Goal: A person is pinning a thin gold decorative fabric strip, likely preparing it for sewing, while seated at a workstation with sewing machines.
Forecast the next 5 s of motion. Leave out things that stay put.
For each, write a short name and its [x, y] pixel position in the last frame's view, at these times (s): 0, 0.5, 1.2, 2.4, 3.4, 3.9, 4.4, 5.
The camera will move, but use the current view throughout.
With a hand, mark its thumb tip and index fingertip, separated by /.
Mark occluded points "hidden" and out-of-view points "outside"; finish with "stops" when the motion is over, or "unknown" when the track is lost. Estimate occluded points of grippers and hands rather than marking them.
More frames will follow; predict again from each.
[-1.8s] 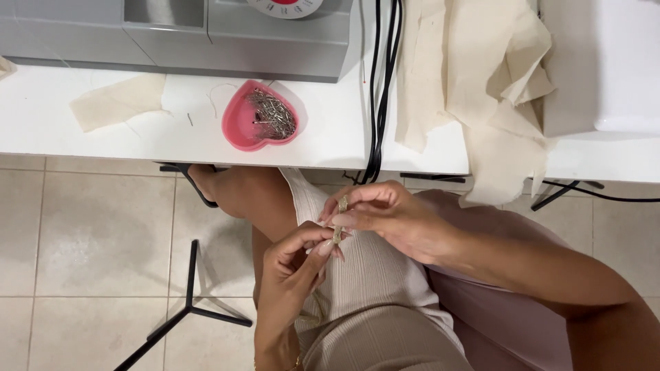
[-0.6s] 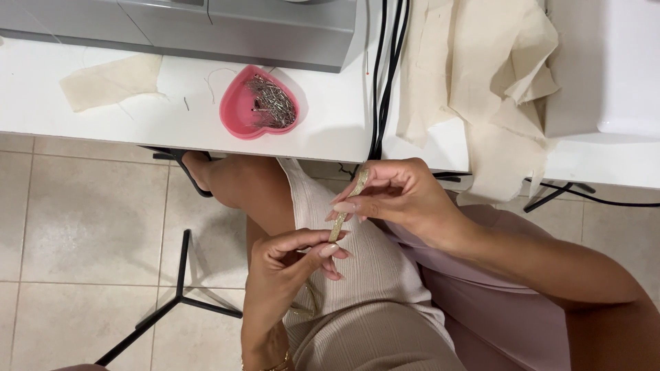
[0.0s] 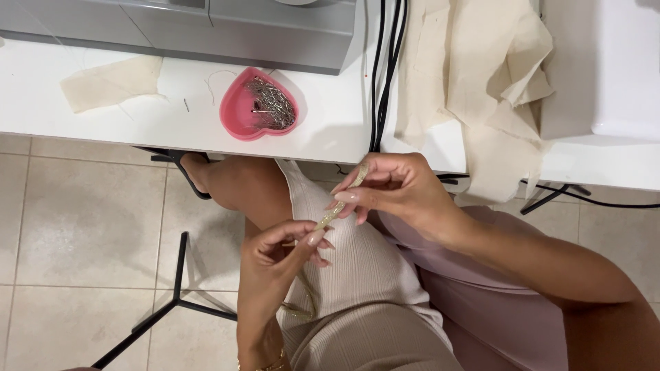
thin gold fabric strip: [327, 220] [330, 186] [325, 159] [329, 163] [331, 159] [332, 157] [329, 160] [319, 161]
metal straight pin: hidden hidden hidden [277, 102] hidden hidden hidden [315, 149]
left hand: [319, 235]/[324, 231] [319, 207]/[324, 196] [319, 172]/[323, 168] [327, 176]/[329, 172] stops
right hand: [342, 198]/[338, 197] [350, 161]/[347, 160] [273, 105]/[274, 98] [288, 103]/[281, 94] [381, 309]/[353, 298] [472, 354]/[461, 333] [435, 321]/[460, 318] [320, 153]/[321, 158]

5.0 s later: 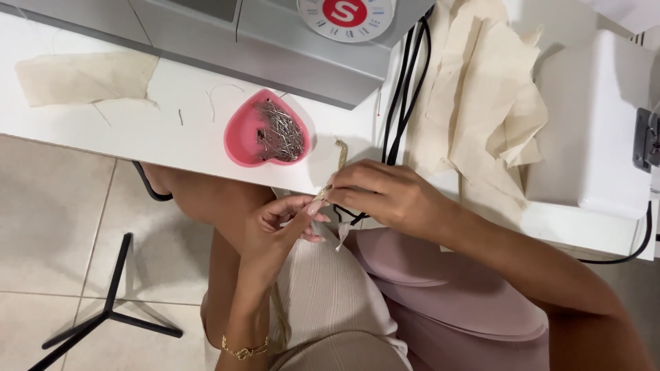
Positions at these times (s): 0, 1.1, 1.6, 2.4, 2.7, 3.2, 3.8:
metal straight pin: [328, 189] [326, 189] [325, 190] [318, 199] hidden hidden hidden
right hand: [335, 195]/[332, 198] [329, 193]/[336, 196] [326, 195]/[333, 198] [322, 204]/[331, 204] [319, 206]/[329, 205] [324, 199]/[327, 200] [327, 197]/[331, 198]

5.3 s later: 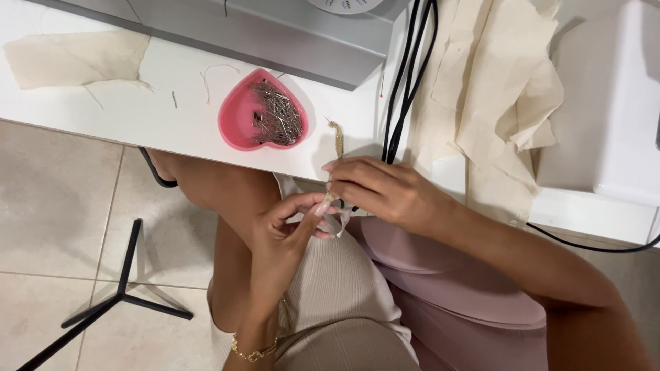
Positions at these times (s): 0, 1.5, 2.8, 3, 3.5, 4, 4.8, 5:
thin gold fabric strip: [329, 197] [335, 262] [347, 270] [347, 272] [335, 276] stops
left hand: [328, 206]/[332, 196] [320, 271]/[321, 271] [335, 289]/[340, 272] [335, 290]/[338, 277] [330, 286]/[336, 273] [328, 285]/[331, 268] [318, 287]/[324, 289] [316, 289]/[323, 292]
right hand: [332, 189]/[334, 188] [349, 256]/[345, 262] [361, 258]/[354, 257] [361, 262]/[354, 261] [359, 267]/[354, 269] [363, 269]/[360, 277] [364, 268]/[352, 266] [364, 268]/[353, 264]

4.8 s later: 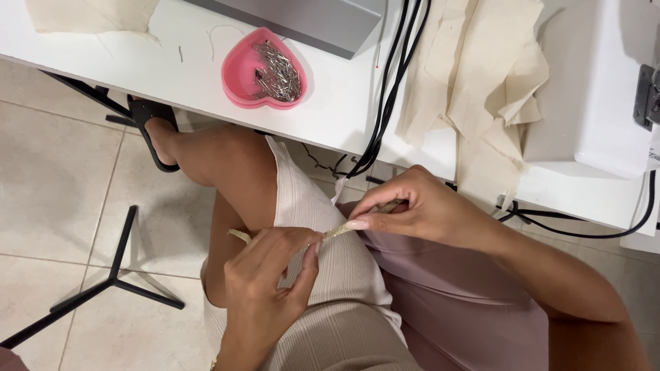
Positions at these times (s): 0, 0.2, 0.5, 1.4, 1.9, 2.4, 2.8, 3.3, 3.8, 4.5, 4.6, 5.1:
thin gold fabric strip: [333, 233] [334, 234] [339, 232] [334, 227] [347, 214] [359, 203] [364, 199] [360, 197] [305, 257] [284, 272] [283, 269] [274, 271]
left hand: [313, 240]/[318, 241] [310, 242]/[317, 245] [331, 248]/[333, 227] [280, 266]/[287, 256] [262, 268]/[268, 263] [248, 275]/[257, 277] [234, 277]/[245, 278] [219, 281]/[227, 283] [228, 303]/[236, 294] [256, 284]/[263, 290] [253, 277]/[256, 294] [250, 267]/[261, 290]
right hand: [357, 225]/[346, 226] [357, 226]/[347, 225] [356, 229]/[346, 227] [391, 195]/[387, 199] [445, 156]/[440, 167] [494, 119]/[480, 133] [510, 109]/[497, 128] [512, 106]/[500, 125] [411, 281]/[395, 264] [283, 276]/[275, 252] [282, 272]/[281, 252] [287, 263]/[282, 256]

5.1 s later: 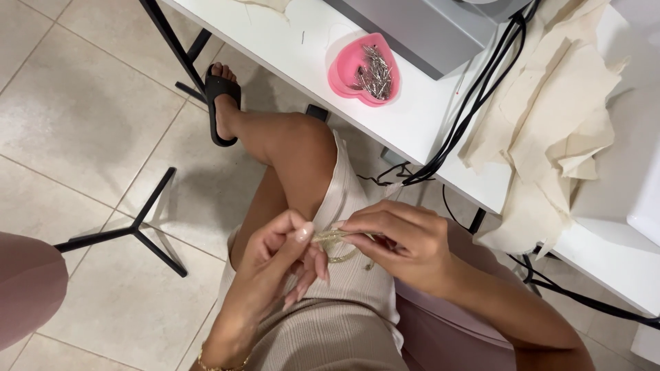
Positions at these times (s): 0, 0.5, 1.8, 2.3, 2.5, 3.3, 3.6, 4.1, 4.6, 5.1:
thin gold fabric strip: [330, 238] [332, 237] [336, 233] [335, 237] [336, 237] [340, 235] [346, 232] [345, 208] stops
left hand: [310, 228]/[312, 253] [318, 234]/[324, 229] [318, 242]/[323, 231] [317, 248]/[327, 229] [320, 246]/[329, 230] [329, 239]/[329, 232] [327, 242]/[332, 235] [312, 231]/[316, 229] [305, 222]/[307, 220] [307, 222]/[310, 219]
right hand: [344, 234]/[343, 226] [340, 241]/[341, 231] [339, 239]/[331, 220] [338, 240]/[333, 222] [339, 237]/[335, 223] [345, 233]/[346, 221] [346, 233]/[336, 213] [370, 92]/[372, 67] [372, 85]/[366, 72] [370, 62]/[371, 60]

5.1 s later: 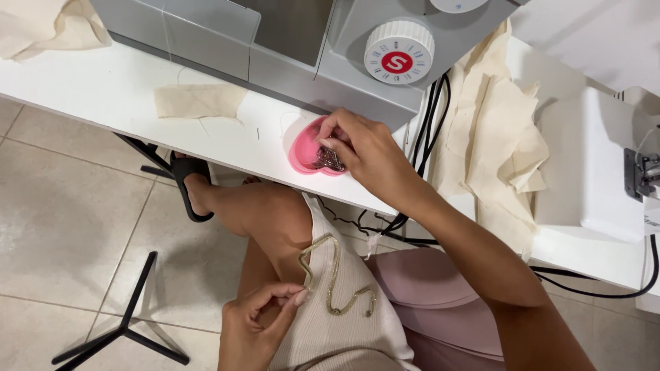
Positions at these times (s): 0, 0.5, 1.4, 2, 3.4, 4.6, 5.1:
thin gold fabric strip: [333, 268] [335, 267] [334, 268] [324, 265] [328, 275] [338, 287] [335, 305]
metal straight pin: hidden hidden [316, 149] [328, 235] [333, 304] [340, 298] [331, 296]
left hand: [304, 297]/[306, 293] [306, 296]/[307, 291] [303, 292]/[305, 289] [288, 303]/[287, 309] [328, 327]/[326, 326] [331, 310]/[330, 310] [335, 314]/[335, 312]
right hand: [326, 141]/[326, 140] [335, 159]/[329, 139] [324, 152]/[320, 145] [347, 226]/[349, 231] [340, 309]/[338, 300] [348, 293]/[347, 288] [340, 295]/[339, 296]

